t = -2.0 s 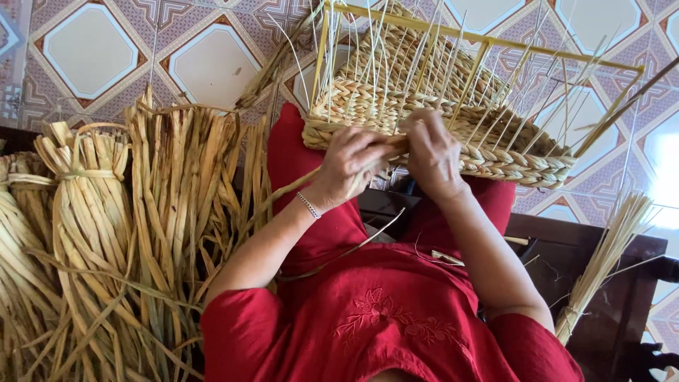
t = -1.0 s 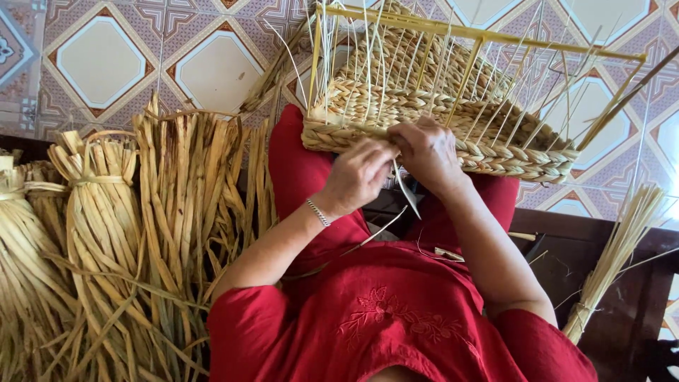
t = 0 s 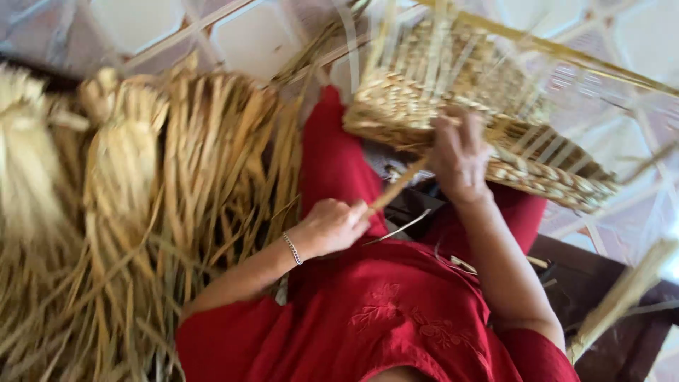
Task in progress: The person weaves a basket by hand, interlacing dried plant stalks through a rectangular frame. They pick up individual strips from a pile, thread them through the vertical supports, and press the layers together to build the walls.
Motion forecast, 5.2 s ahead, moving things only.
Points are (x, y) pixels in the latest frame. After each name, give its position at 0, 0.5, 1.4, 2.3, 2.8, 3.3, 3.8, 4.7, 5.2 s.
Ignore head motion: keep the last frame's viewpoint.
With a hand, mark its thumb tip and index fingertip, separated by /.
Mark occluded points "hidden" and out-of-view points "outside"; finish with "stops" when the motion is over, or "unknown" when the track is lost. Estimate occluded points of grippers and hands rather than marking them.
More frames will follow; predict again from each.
woven basket with yellow wire frame: (483, 122) (466, 112) (464, 107) (487, 110) (499, 117) stops
dried plant stalk: hidden hidden hidden (310, 116) (316, 102) (316, 117) (306, 114) (324, 233) (301, 131)
left hand: (369, 223)/(357, 217) (259, 140)/(261, 129) (292, 136)/(285, 127) (416, 136)/(414, 119) (426, 136)/(427, 130) (389, 166)/(393, 155) (430, 149)/(421, 145) (419, 167)/(423, 155) (373, 132)/(372, 125)
right hand: (443, 134)/(435, 121) (443, 119)/(460, 107) (438, 121)/(453, 115) (436, 143)/(440, 143) (442, 134)/(447, 131) (429, 126)/(427, 121) (434, 131)/(436, 119) (426, 121)/(428, 120) (424, 117)/(428, 121)

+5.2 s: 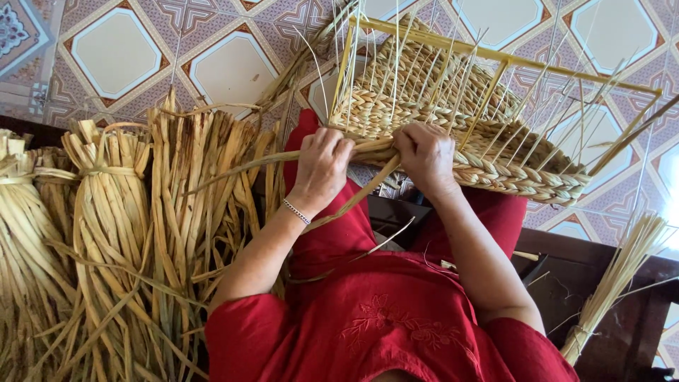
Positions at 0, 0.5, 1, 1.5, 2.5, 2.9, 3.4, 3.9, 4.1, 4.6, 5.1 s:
dried plant stalk: (281, 157) (290, 153) (292, 105) (284, 107) (281, 163) (336, 142) (221, 111) (274, 76) (298, 101) (273, 151) (311, 147)
left hand: (351, 148)/(349, 143) (365, 172)/(361, 158) (390, 159)/(387, 154) (373, 127)/(373, 127) (356, 156)/(356, 133) (343, 149)/(334, 147) (369, 124)/(377, 104) (366, 147)/(362, 147) (368, 145)/(356, 114) (334, 137)/(331, 132) (324, 178)/(311, 171)
right hand: (397, 130)/(402, 134) (398, 137)/(391, 123) (397, 140)/(397, 132) (398, 136)/(397, 127) (388, 128)/(398, 119) (388, 135)/(380, 123) (389, 132)/(387, 128) (378, 125)/(384, 120) (378, 135)/(377, 130) (374, 123)/(382, 129) (372, 127)/(371, 125)

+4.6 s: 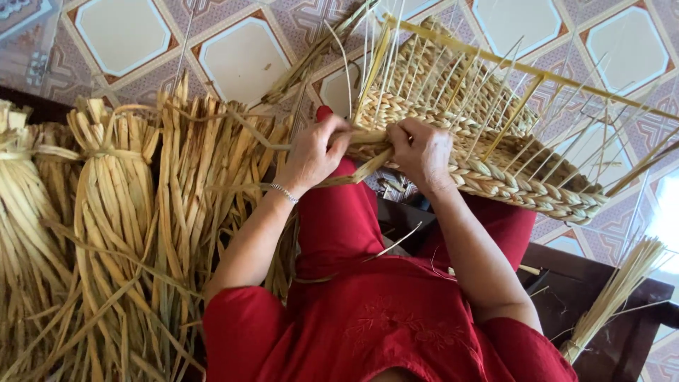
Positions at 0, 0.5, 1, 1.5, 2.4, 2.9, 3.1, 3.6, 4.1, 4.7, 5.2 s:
woven basket with yellow wire frame: (493, 134) (495, 136) (490, 137) (491, 136) (494, 136) (491, 136) (489, 139) (499, 135) (495, 133) (484, 139) (472, 141)
dried plant stalk: (286, 145) (326, 144) (271, 73) (296, 72) (280, 145) (233, 133) (314, 65) (348, 60) (379, 55) (268, 118) (271, 116)
left hand: (349, 136)/(346, 131) (336, 176)/(324, 168) (361, 135)/(362, 125) (341, 119)/(353, 132) (345, 130)/(338, 125) (330, 122)/(334, 114) (362, 124)/(364, 115) (366, 97)/(376, 81) (334, 93)/(333, 93) (258, 102)/(287, 99) (320, 146)/(311, 140)
right hand: (392, 125)/(399, 132) (389, 129)/(388, 127) (387, 136)/(387, 132) (380, 128)/(381, 124) (381, 121)/(388, 119) (361, 132)/(363, 125) (372, 123)/(374, 111) (369, 117)/(371, 118) (370, 113)/(372, 109) (354, 123)/(361, 113) (357, 124)/(363, 105)

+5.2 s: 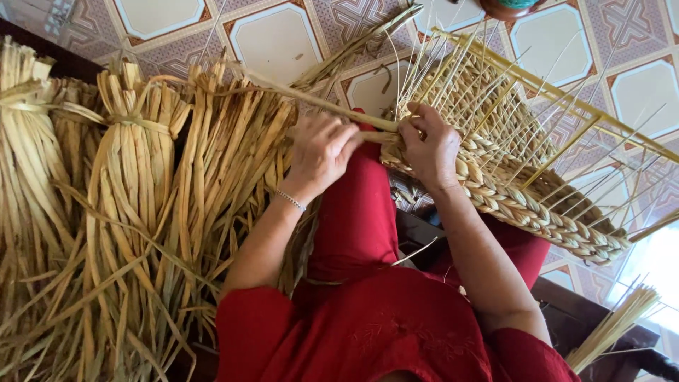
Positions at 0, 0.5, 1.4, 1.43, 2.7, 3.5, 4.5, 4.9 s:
woven basket with yellow wire frame: (520, 159) (525, 164) (570, 181) (569, 183) (533, 191) (543, 194) (546, 191) (520, 180)
dried plant stalk: (318, 102) (366, 73) (491, 202) (491, 199) (527, 220) hidden (535, 204) (539, 210)
left hand: (363, 140)/(355, 133) (372, 108)/(368, 94) (432, 166)/(418, 125) (432, 174)/(417, 133) (544, 271)/(566, 266) (559, 298)/(589, 280) (538, 221)/(552, 222) (544, 232)/(529, 229)
right hand: (404, 125)/(413, 107) (404, 123)/(413, 112) (678, 285)/outside (666, 283)/outside (587, 264)/(587, 255) (570, 260)/(572, 255) (569, 272)/(579, 254) (569, 268)/(573, 259)

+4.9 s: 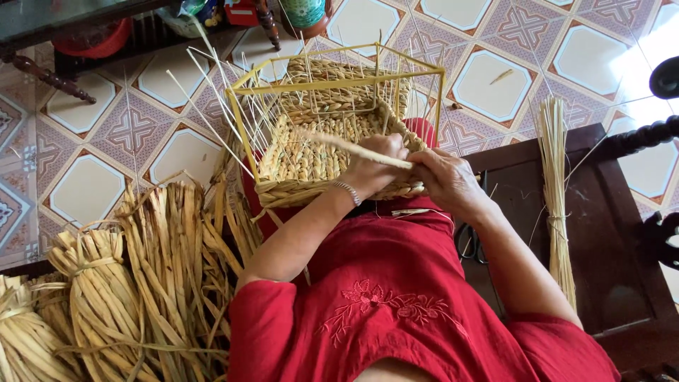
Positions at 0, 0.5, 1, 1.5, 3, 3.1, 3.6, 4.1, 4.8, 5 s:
dried plant stalk: (355, 150) (323, 149) hidden hidden hidden hidden hidden hidden hidden hidden
left hand: (406, 154)/(392, 162) (396, 201)/(407, 192) (348, 194)/(348, 186) (336, 205)/(314, 205) (379, 183)/(374, 153) (388, 173)/(386, 139) (386, 213)/(396, 203) (336, 187)/(336, 171) (359, 229)/(368, 199) (349, 205)/(353, 194)
right hand: (414, 170)/(411, 163) (402, 159)/(399, 151) (400, 160)/(401, 161) (397, 165)/(391, 158) (401, 166)/(404, 160) (401, 169)/(405, 162) (396, 160)/(399, 156) (378, 189)/(381, 171) (387, 156)/(404, 129) (385, 174)/(373, 159)

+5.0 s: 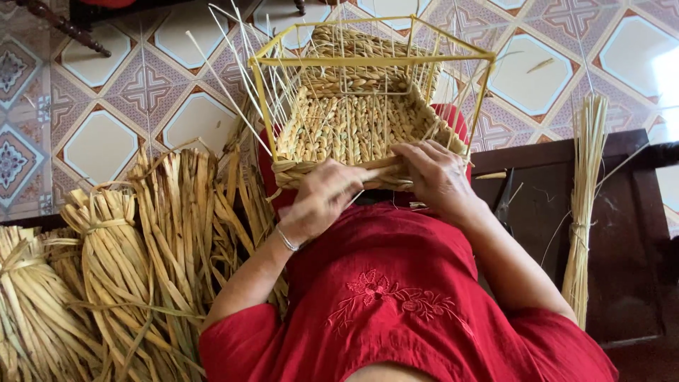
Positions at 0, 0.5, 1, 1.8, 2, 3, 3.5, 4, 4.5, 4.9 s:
woven basket with yellow wire frame: (366, 119) (365, 119) (372, 116) (353, 122) (350, 120) (361, 123) (362, 117) (366, 129) (365, 122) (365, 120)
dried plant stalk: hidden hidden hidden hidden hidden (209, 198) (19, 259) (170, 202) (224, 180) (251, 166)
left hand: (365, 189)/(371, 179) (398, 147)/(389, 150) (388, 186)/(385, 166) (230, 176)/(234, 179) (242, 179)/(239, 179) (211, 154)/(212, 162) outside (307, 182)/(294, 170) (388, 175)/(385, 165) (382, 171)/(385, 166)
right hand: (407, 160)/(396, 144) (410, 160)/(405, 151) (396, 161)/(394, 156) (410, 157)/(411, 161) (409, 158)/(410, 163) (402, 159)/(410, 163) (410, 153)/(416, 157) (401, 166)/(404, 163) (399, 180)/(404, 178) (397, 158)/(403, 155)

